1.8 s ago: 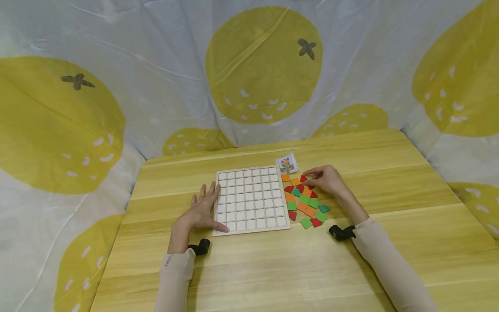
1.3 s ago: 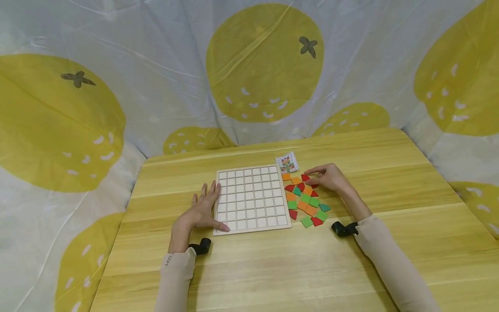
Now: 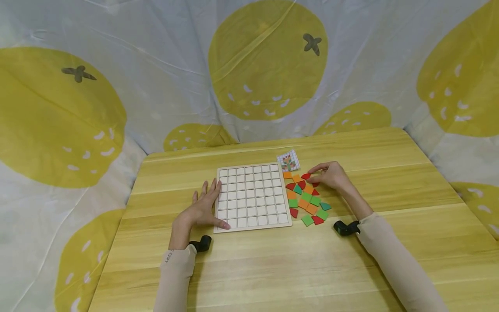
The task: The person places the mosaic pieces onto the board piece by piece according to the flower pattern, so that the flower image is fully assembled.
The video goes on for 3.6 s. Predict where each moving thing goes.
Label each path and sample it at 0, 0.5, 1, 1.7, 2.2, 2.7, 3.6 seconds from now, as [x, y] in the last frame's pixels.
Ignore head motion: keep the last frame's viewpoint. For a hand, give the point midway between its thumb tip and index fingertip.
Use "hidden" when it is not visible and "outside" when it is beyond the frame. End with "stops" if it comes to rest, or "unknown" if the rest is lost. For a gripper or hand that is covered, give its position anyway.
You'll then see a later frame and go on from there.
red quarter-circle tile: [306, 176] [304, 173] [282, 173] [260, 177] stops
right hand: [303, 178] [301, 173] [279, 173] [257, 176] stops

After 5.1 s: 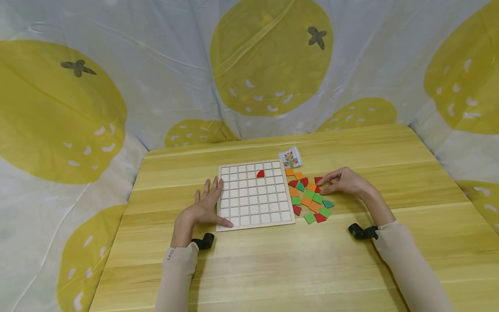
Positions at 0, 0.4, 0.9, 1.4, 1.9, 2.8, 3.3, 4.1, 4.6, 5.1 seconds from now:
red triangle tile: [317, 190] [317, 187] [316, 182] [315, 182] [313, 179] [277, 170] [251, 174] stops
right hand: [314, 189] [315, 186] [315, 181] [312, 182] [309, 180] [274, 172] [246, 175] [246, 175] [245, 174] [283, 164]

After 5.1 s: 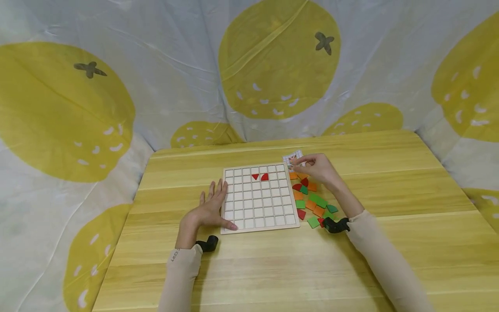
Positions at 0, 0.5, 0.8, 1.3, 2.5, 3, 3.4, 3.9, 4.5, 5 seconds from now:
right hand: [288, 167] [321, 173] [325, 177] [318, 185] [315, 186] [307, 184] [296, 186] [295, 189] [293, 189] [295, 184]

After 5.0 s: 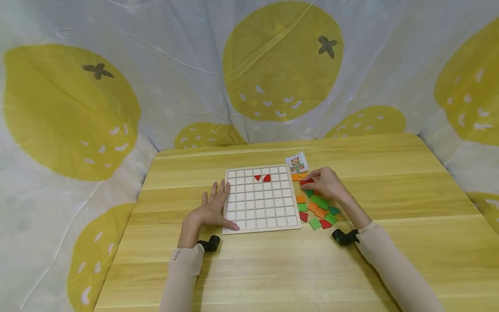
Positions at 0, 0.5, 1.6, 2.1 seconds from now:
red quarter-circle tile: [303, 183] [264, 178] [249, 180] [248, 180]
right hand: [297, 186] [257, 181] [244, 180] [243, 179]

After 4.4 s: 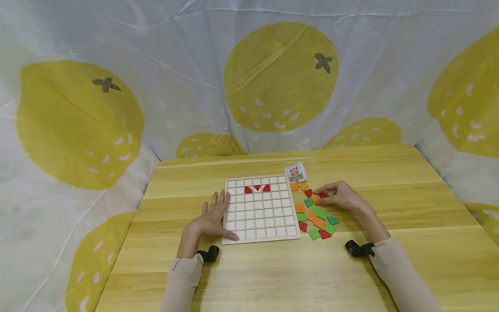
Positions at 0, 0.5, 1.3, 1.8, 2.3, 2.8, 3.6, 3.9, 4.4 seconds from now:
orange square tile: [316, 198] [318, 200] [290, 192] [271, 195] [269, 195] stops
right hand: [311, 199] [315, 202] [287, 193] [266, 196] [265, 195] [263, 196] [290, 187] [300, 187] [300, 187]

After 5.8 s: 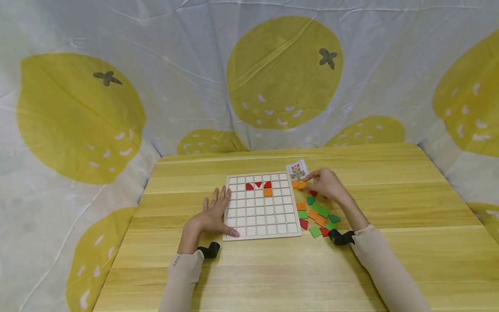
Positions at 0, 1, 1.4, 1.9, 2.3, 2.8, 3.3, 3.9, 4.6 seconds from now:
orange square tile: [301, 185] [259, 194] stops
right hand: [298, 186] [255, 196] [255, 195] [256, 194] [255, 195] [256, 194] [254, 194] [283, 182] [294, 186]

